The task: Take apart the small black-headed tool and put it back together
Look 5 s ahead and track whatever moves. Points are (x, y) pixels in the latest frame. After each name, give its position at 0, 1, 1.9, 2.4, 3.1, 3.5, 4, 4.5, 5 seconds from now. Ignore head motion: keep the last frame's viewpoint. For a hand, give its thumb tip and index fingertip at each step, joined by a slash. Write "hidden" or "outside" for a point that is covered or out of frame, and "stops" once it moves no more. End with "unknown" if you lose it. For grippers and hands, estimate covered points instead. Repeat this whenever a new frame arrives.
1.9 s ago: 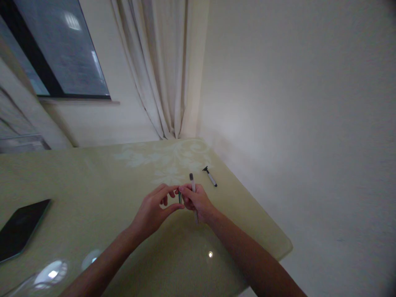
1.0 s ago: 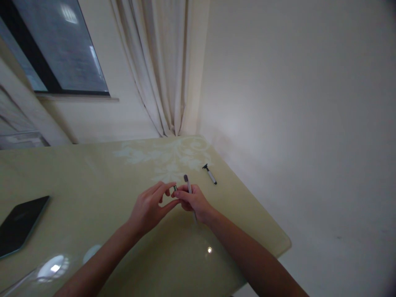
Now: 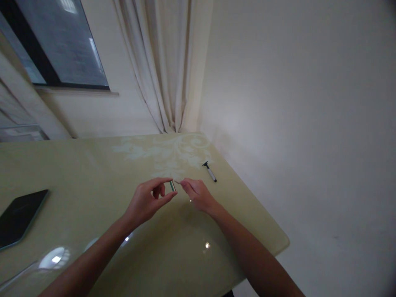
right hand: (180, 181)/(185, 194) (178, 186)/(185, 200) (178, 187)/(182, 200) (179, 187)/(179, 199) (181, 183)/(182, 195) stops

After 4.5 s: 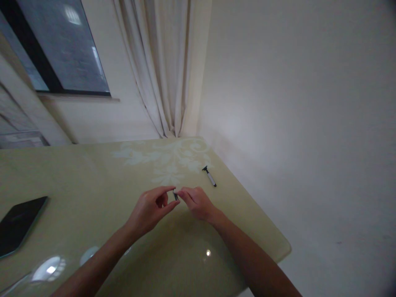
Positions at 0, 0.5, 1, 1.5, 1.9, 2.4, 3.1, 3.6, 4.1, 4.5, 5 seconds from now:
small green razor cartridge: (176, 196) (175, 193) (173, 191) (174, 194) (172, 192) (173, 193) (174, 194) (175, 193) (172, 193) (166, 188) (166, 185)
white toothbrush with dark bristles: (186, 196) (186, 195) (185, 194) (186, 194) (184, 196) (184, 198) (187, 190) (187, 189) (184, 188) (185, 185) (178, 183)
left hand: (177, 200)/(175, 190) (176, 198)/(175, 187) (174, 197)/(173, 186) (174, 200)/(173, 188) (173, 198)/(172, 187) (174, 199)/(172, 187) (175, 200)/(174, 188) (177, 199)/(175, 189) (175, 198)/(173, 189) (171, 191)/(168, 184) (170, 188)/(166, 181)
right hand: (179, 189)/(182, 202) (179, 190)/(183, 202) (178, 191)/(181, 204) (178, 191)/(179, 204) (178, 193)/(175, 202) (178, 192)/(176, 203) (180, 188)/(180, 200) (180, 184)/(180, 198) (175, 186)/(175, 196) (182, 185)/(181, 189) (178, 187)/(173, 181)

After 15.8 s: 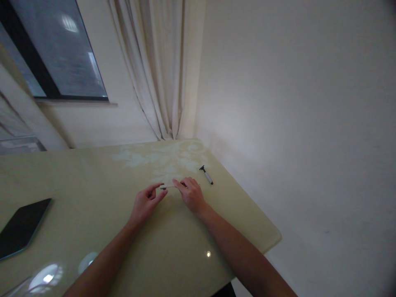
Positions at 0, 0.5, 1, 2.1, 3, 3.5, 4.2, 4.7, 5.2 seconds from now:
small green razor cartridge: (164, 187) (164, 187) (164, 187) (165, 187) (164, 187) (191, 181) (196, 174) stops
white toothbrush with dark bristles: (175, 186) (175, 187) (178, 184) (178, 184) (175, 187) (214, 165) (215, 171) (213, 174) (215, 176)
left hand: (166, 190)/(163, 185) (166, 189)/(164, 185) (166, 190)/(164, 185) (166, 189)/(163, 185) (166, 190)/(162, 183) (192, 184)/(189, 177) (198, 178)/(194, 172) (198, 178)/(195, 173) (194, 179)/(192, 182)
right hand: (178, 185)/(172, 179) (179, 186)/(171, 180) (180, 186)/(173, 179) (181, 186)/(174, 179) (179, 187)/(172, 180) (214, 167)/(211, 163) (216, 174)/(213, 172) (214, 175)/(211, 174) (205, 172)/(203, 168)

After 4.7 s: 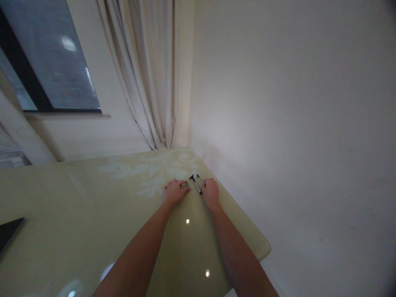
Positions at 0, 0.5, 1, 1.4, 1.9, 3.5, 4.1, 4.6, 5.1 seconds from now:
small green razor cartridge: (187, 185) (188, 185) (188, 185) (188, 185) (188, 185) (127, 204) stops
white toothbrush with dark bristles: (204, 183) (205, 185) (205, 185) (205, 185) (205, 185) (205, 185) (205, 185) (206, 185) (161, 194)
black and silver razor handle: (196, 184) (196, 184) (196, 184) (196, 184) (196, 184) (145, 195) (140, 198) stops
left hand: (189, 188)/(186, 183) (184, 189)/(183, 192) (168, 207)/(167, 210) (168, 203)/(169, 207) (184, 195)/(184, 187) (127, 207)/(127, 200) stops
right hand: (206, 184)/(203, 184) (196, 181)/(194, 177) (165, 202)/(160, 202) (173, 194)/(173, 197) (199, 183)/(199, 185) (147, 197)/(150, 195) (134, 202)/(143, 200) (207, 182)/(211, 181) (167, 194)/(168, 194)

